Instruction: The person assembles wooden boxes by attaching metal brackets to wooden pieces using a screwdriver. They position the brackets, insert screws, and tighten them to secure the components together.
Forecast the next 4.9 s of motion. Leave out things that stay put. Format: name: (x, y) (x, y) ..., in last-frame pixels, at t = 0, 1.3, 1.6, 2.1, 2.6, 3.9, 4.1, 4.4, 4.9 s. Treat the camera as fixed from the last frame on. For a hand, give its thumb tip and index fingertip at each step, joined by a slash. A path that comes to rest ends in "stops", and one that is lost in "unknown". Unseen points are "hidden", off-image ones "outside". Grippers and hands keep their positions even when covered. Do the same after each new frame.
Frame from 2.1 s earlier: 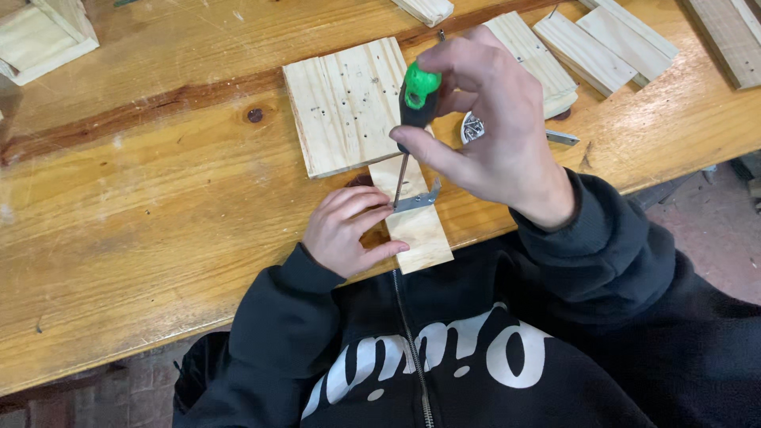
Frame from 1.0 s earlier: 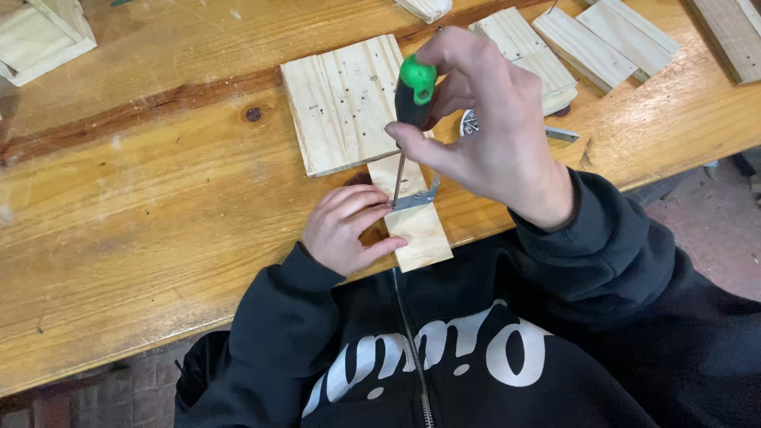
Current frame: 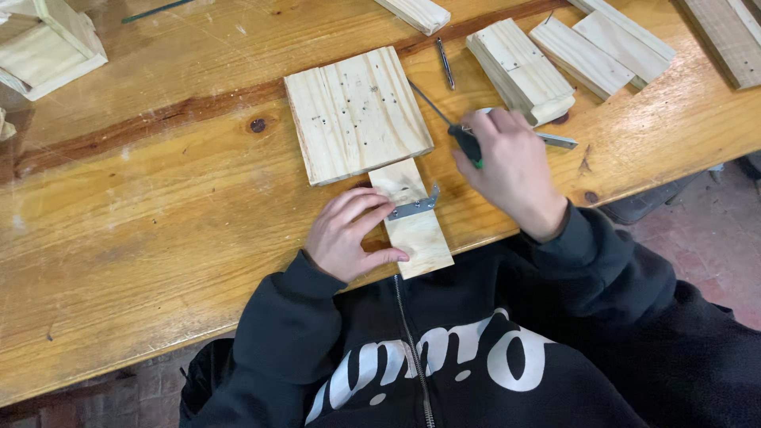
green and black screwdriver: (459, 133) (442, 148) stops
small wooden plank with metal bracket: (411, 219) (399, 211) (386, 205) (382, 198) (374, 159) (429, 82) (433, 83) (436, 79) (390, 125)
square wooden board with holes: (358, 114) (358, 114) (358, 114) (358, 114) (358, 114) (353, 113) (360, 112) (365, 130) (386, 214)
left hand: (410, 258)/(395, 205) (388, 218)/(368, 182) (386, 212)/(359, 171) (381, 204)/(362, 178) (377, 172)/(363, 150) (378, 111)/(352, 89) (376, 95)/(337, 56) (381, 107)/(340, 72) (405, 197)/(360, 149)
right hand: (459, 154)/(470, 128) (428, 186)/(427, 190) (414, 205)/(413, 201) (383, 204)/(377, 153) (392, 173)/(393, 151) (449, 102)/(458, 71) (454, 101)/(463, 72) (456, 97)/(466, 68) (408, 139)/(410, 110)

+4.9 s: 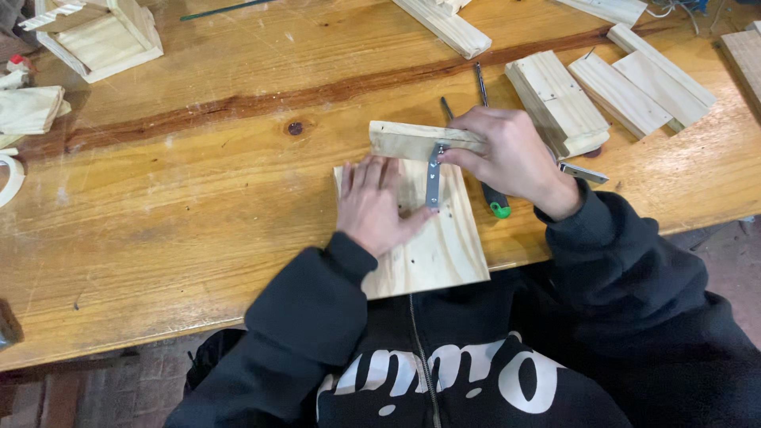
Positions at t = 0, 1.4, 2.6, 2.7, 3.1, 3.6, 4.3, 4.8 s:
small wooden plank with metal bracket: (428, 143) (380, 165) (386, 159) stops
left hand: (433, 213)/(393, 162) (411, 229)/(398, 210) stops
right hand: (444, 158)/(449, 130) (397, 168)/(391, 145) (514, 176)/(513, 176) (515, 176)/(518, 177) (526, 179)/(531, 178) (526, 176)/(522, 172) (409, 208)/(403, 209) (406, 209)/(401, 211)

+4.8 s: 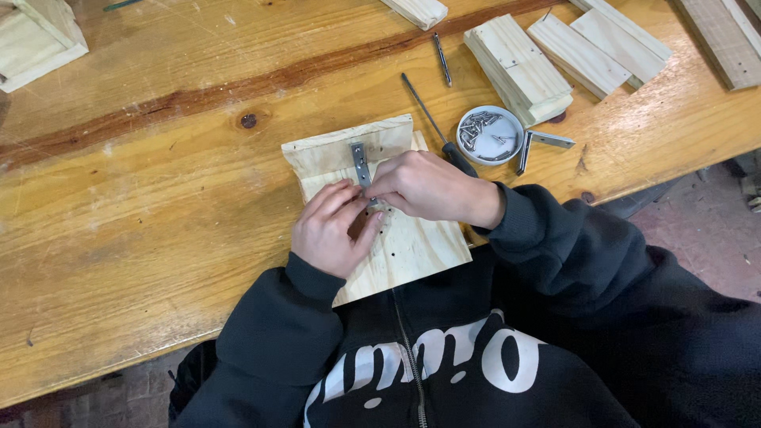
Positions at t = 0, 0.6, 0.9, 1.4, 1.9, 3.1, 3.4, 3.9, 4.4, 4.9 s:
green and black screwdriver: (448, 146) (448, 146) (448, 147) (469, 121) (464, 122) (395, 115) (391, 120) (386, 119) (385, 119) (380, 124)
right hand: (377, 196)/(371, 199) (386, 197)/(395, 193) (456, 179)/(464, 157) (479, 139)/(492, 110) (482, 116)/(478, 84) (382, 123)/(392, 50) (375, 137)/(380, 64) (367, 134)/(392, 71) (371, 134)/(394, 74) (385, 137)/(391, 80)

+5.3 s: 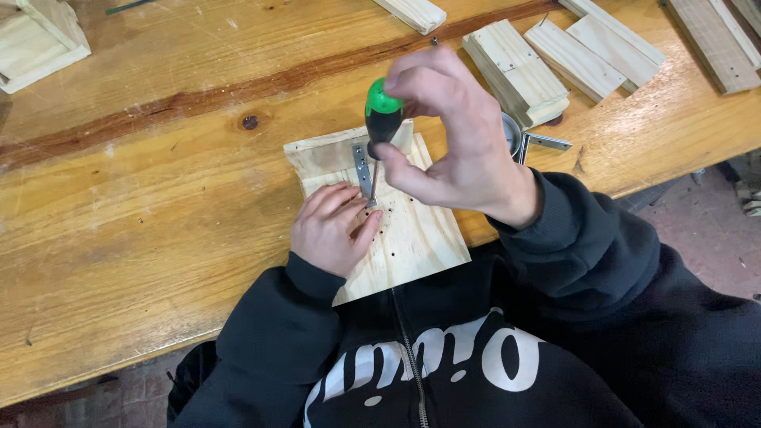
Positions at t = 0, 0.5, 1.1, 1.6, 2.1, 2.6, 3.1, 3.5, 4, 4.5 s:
green and black screwdriver: (380, 128) (377, 130) (383, 127) (479, 99) (487, 129) (453, 163) stops
right hand: (376, 139)/(391, 87) (383, 147)/(391, 94) (370, 138)/(394, 89) (475, 100)/(535, 47) (487, 146)/(522, 142) (458, 185)/(475, 172) (488, 142)/(497, 141) (481, 137)/(482, 131) (479, 129)/(479, 123) (480, 127)/(475, 120)

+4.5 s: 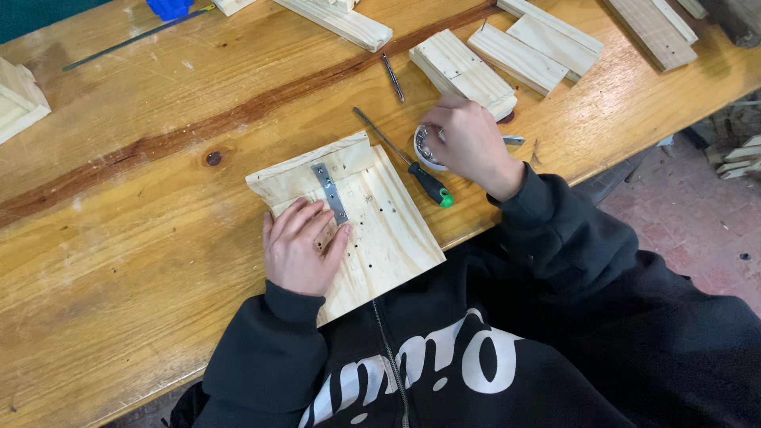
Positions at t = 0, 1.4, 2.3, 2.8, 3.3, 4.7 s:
green and black screwdriver: (415, 168) (415, 168) (415, 168) (415, 168) (415, 168) (419, 152)
small metal screw: hidden (331, 222) (327, 198) (325, 194) hidden (322, 190)
left hand: (348, 226)/(332, 214) (328, 223)/(328, 220) (331, 220)/(319, 209) (337, 223)/(322, 214) (337, 223)/(324, 213) (345, 229)/(322, 203)
right hand: (429, 134)/(424, 128) (331, 217)/(326, 221) (329, 198)/(325, 198) (328, 193)/(328, 193) (326, 196)/(324, 192) (427, 171)/(428, 154)

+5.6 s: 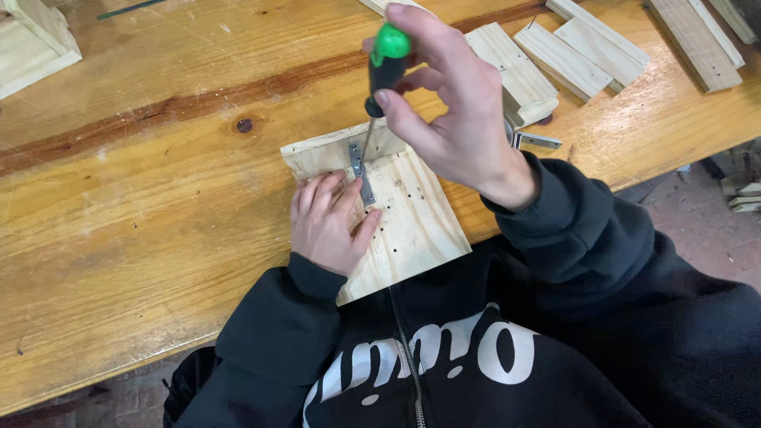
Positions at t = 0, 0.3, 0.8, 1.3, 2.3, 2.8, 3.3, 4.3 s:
green and black screwdriver: (383, 81) (362, 88) (357, 59) (356, 59) (341, 76) (342, 79) (350, 76) (335, 85)
right hand: (379, 87)/(396, 14) (358, 89)/(366, 21) (334, 61)/outside (328, 57)/(348, 8) (342, 83)/(328, 20) (339, 85)/(332, 35) (326, 79)/(336, 17) (329, 94)/(321, 33)

